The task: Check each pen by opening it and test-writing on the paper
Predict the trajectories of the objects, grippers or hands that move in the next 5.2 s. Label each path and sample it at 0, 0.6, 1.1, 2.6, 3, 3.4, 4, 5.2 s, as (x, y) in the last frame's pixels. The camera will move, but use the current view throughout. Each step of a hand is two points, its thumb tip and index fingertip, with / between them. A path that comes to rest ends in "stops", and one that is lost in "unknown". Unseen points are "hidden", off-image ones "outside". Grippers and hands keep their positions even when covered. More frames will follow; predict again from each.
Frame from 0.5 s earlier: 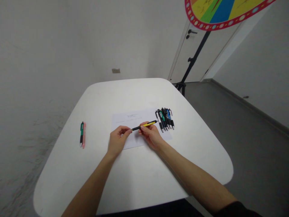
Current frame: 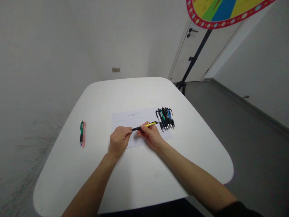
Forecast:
yellow and black pen: (145, 126) (145, 127) (145, 127) (145, 126) (155, 124) (156, 127) (157, 128) (151, 116)
left hand: (131, 131)/(133, 134) (131, 131)/(132, 133) (132, 131)/(132, 133) (132, 132)/(133, 136) (134, 135)/(133, 131) (133, 137)/(133, 131) stops
right hand: (141, 125)/(142, 127) (141, 126)/(142, 127) (140, 126)/(141, 128) (140, 125)/(142, 127) (160, 114)/(158, 123) (169, 113)/(164, 127) (170, 112)/(162, 128) (145, 116)/(146, 117)

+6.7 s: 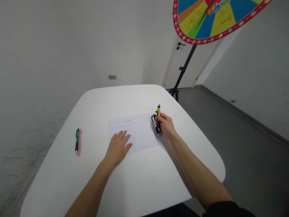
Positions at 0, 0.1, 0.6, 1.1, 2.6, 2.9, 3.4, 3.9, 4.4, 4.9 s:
yellow and black pen: (159, 117) (155, 121) (151, 125) (154, 125) stops
pink pen: (80, 142) (80, 142) (80, 142) hidden (108, 132) (131, 138) (133, 132) stops
green and black pen: (77, 141) (77, 141) (77, 141) (77, 139) (97, 135) stops
left hand: (130, 143)/(130, 136) (130, 143)/(130, 136) (130, 143)/(130, 136) (93, 134)/(84, 133) (108, 131)/(107, 133) (131, 139)/(129, 137) (125, 135)/(124, 137) (121, 134)/(120, 143) (122, 134)/(122, 136) (124, 135)/(123, 136)
right hand: (156, 114)/(156, 114) (152, 118)/(153, 116) (152, 123)/(152, 122) (151, 123)/(152, 123) (141, 129)/(141, 126) (137, 129)/(134, 132) (143, 124)/(143, 128) (143, 126)/(141, 129) (144, 125)/(143, 127) (144, 124)/(143, 127)

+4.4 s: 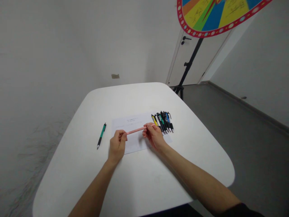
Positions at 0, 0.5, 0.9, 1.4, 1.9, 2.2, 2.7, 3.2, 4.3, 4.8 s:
pink pen: (136, 130) (137, 131) (145, 132) (145, 131) (145, 131) (146, 131) stops
left hand: (124, 133)/(125, 135) (127, 134)/(126, 135) (132, 137)/(130, 136) (129, 135)/(131, 138) (129, 134)/(131, 139) (132, 136)/(131, 137) (130, 134)/(130, 137) (132, 136)/(131, 136) (123, 135)/(124, 132) (131, 137)/(131, 137)
right hand: (147, 124)/(145, 126) (147, 123)/(146, 126) (137, 133)/(138, 133) (138, 132)/(139, 133) (138, 133)/(139, 134) (138, 132)/(139, 133) (139, 131)/(140, 132) (141, 129)/(141, 131) (142, 127)/(142, 129) (140, 130)/(140, 130)

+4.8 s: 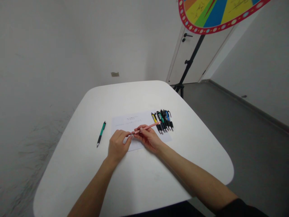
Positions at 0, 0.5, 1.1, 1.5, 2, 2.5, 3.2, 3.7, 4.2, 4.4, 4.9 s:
pink pen: (147, 128) (150, 125) (150, 125) (150, 125) (148, 127) (152, 124) (150, 125) (142, 127) (140, 127) (138, 131) (139, 133)
left hand: (130, 135)/(131, 136) (125, 133)/(126, 135) (126, 135)/(125, 138) (125, 134)/(125, 136) (133, 136)/(133, 136) (122, 133)/(123, 136) (129, 138)/(128, 141) (120, 133)/(119, 137) (119, 132)/(119, 135) (120, 132)/(119, 135) (117, 133)/(117, 132)
right hand: (140, 128)/(140, 128) (144, 124)/(143, 125) (143, 124)/(143, 125) (143, 124)/(143, 126) (141, 127)/(141, 128) (145, 122)/(145, 124) (139, 128)/(142, 126) (138, 134)/(135, 127) (139, 135)/(137, 124) (139, 137)/(136, 129) (142, 130)/(141, 127)

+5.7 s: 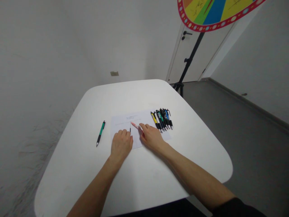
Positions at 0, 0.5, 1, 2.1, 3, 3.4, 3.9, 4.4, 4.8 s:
pink pen: (138, 128) (140, 128) (145, 120) (152, 118) (150, 124) (149, 124) (148, 124) (147, 124) (146, 125)
thin ink refill: (131, 130) (133, 131) (132, 132) (136, 131) hidden hidden hidden hidden hidden
left hand: (130, 137)/(129, 137) (128, 138)/(129, 139) (126, 140)/(127, 141) (130, 136)/(129, 139) (125, 134)/(124, 132) (125, 133)/(126, 132) (126, 129)/(127, 128) (128, 130)/(127, 130) (131, 131)/(129, 130)
right hand: (144, 133)/(140, 128) (143, 134)/(139, 125) (145, 124)/(143, 117) (146, 122)/(149, 118) (144, 123)/(147, 123) (144, 123)/(147, 124) (143, 123)/(146, 125) (142, 124)/(146, 126) (141, 126)/(144, 126)

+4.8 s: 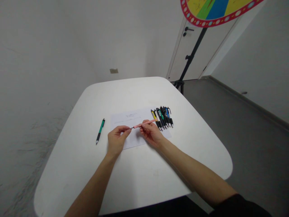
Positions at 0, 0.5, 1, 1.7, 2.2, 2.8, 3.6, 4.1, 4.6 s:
small pink pen tip: hidden hidden (123, 130) (129, 129) (130, 129) (130, 129) stops
left hand: (130, 129)/(129, 128) (131, 130)/(130, 130) (126, 131)/(124, 126) (128, 129)/(126, 128) (129, 129)/(127, 129) (130, 130)/(129, 131) (128, 130)/(130, 135) (128, 130)/(131, 136) (129, 132)/(131, 133)

